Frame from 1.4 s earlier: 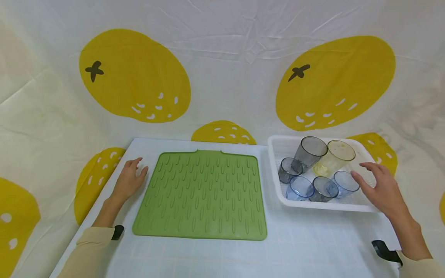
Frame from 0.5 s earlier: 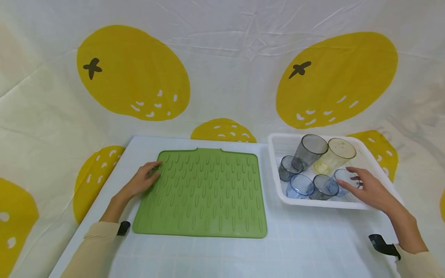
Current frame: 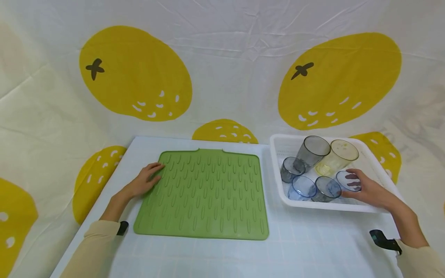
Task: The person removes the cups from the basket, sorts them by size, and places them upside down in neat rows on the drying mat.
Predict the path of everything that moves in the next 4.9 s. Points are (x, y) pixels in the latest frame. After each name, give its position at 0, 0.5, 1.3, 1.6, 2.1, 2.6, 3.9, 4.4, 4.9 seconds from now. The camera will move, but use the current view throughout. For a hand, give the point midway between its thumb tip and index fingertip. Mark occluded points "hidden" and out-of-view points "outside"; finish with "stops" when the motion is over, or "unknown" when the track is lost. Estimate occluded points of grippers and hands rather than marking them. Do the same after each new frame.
small blue transparent cup: (346, 184) (345, 182) (355, 177) (357, 172) (350, 165) (332, 160) (280, 155) (264, 155) (247, 158)
left hand: (159, 173) (159, 173) (159, 173) (159, 173) (160, 173) (160, 173) (162, 169) (174, 161) (189, 160)
right hand: (346, 184) (343, 185) (352, 176) (353, 169) (346, 161) (327, 157) (275, 154) (260, 154) (242, 157)

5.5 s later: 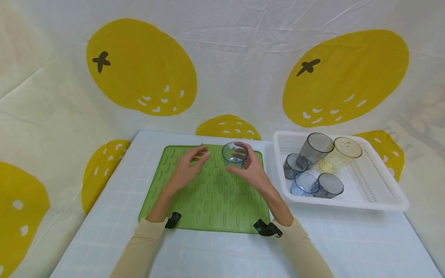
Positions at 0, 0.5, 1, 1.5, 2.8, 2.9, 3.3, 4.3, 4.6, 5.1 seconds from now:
small blue transparent cup: (235, 156) (225, 159) (221, 162) (219, 162) (226, 156) (225, 156) (224, 154) (212, 144) (207, 143) (199, 145)
left hand: (207, 152) (218, 152) (226, 156) (225, 158) (215, 163) (214, 164) (211, 162) (176, 163) (169, 165) (164, 169)
right hand: (230, 155) (222, 160) (219, 165) (217, 170) (222, 156) (220, 155) (219, 154) (208, 140) (203, 140) (194, 141)

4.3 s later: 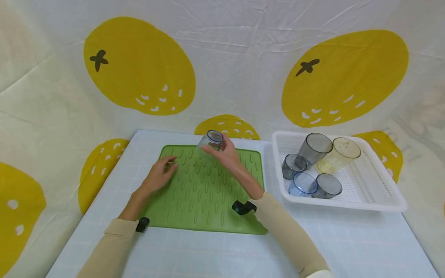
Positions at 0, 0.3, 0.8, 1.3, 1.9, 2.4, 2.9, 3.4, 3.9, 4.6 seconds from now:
small blue transparent cup: (211, 144) (206, 143) (197, 144) (189, 147) (184, 150) (180, 152) stops
left hand: (174, 162) (167, 164) (162, 168) stops
right hand: (206, 140) (201, 139) (192, 140) (183, 144) (179, 147) (174, 150) (173, 151) (179, 154) (185, 158) (197, 163)

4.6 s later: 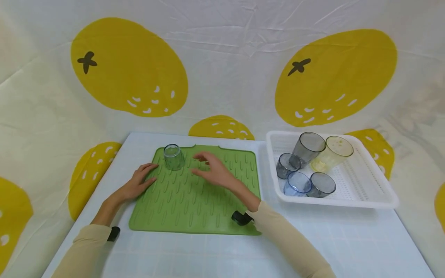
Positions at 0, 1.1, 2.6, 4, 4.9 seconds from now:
small gray transparent cup: (321, 185) (321, 185) (321, 185) (321, 184) (331, 172)
right hand: (191, 165) (227, 162) (308, 168) (318, 186) (325, 171)

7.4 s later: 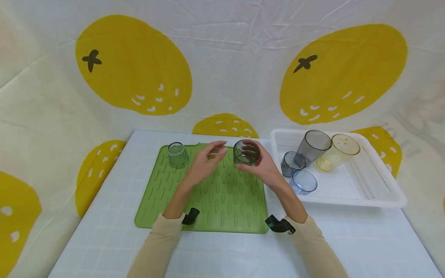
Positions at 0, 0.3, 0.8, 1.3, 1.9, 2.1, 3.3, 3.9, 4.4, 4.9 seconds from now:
small gray transparent cup: (246, 154) (239, 155) (233, 156) (230, 159) (229, 158) (229, 158) (225, 152) (220, 149) (214, 149) (208, 151)
left hand: (226, 147) (230, 146) (237, 151) (234, 151) (225, 149) (222, 151) (206, 157) (189, 165) (175, 170) (163, 170)
right hand: (240, 153) (233, 153) (233, 155) (226, 162) (227, 160) (228, 159) (222, 148) (215, 144) (208, 145) (203, 148)

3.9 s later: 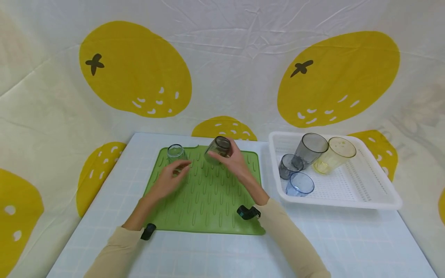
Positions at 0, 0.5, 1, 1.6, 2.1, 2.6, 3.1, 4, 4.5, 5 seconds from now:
small gray transparent cup: (218, 151) (212, 151) (207, 153) (202, 155) stops
left hand: (188, 166) (174, 171) (162, 171) (156, 170) stops
right hand: (214, 146) (207, 147) (202, 150) (196, 153) (194, 154) (198, 157) (206, 163) (218, 168) (236, 164) (261, 163)

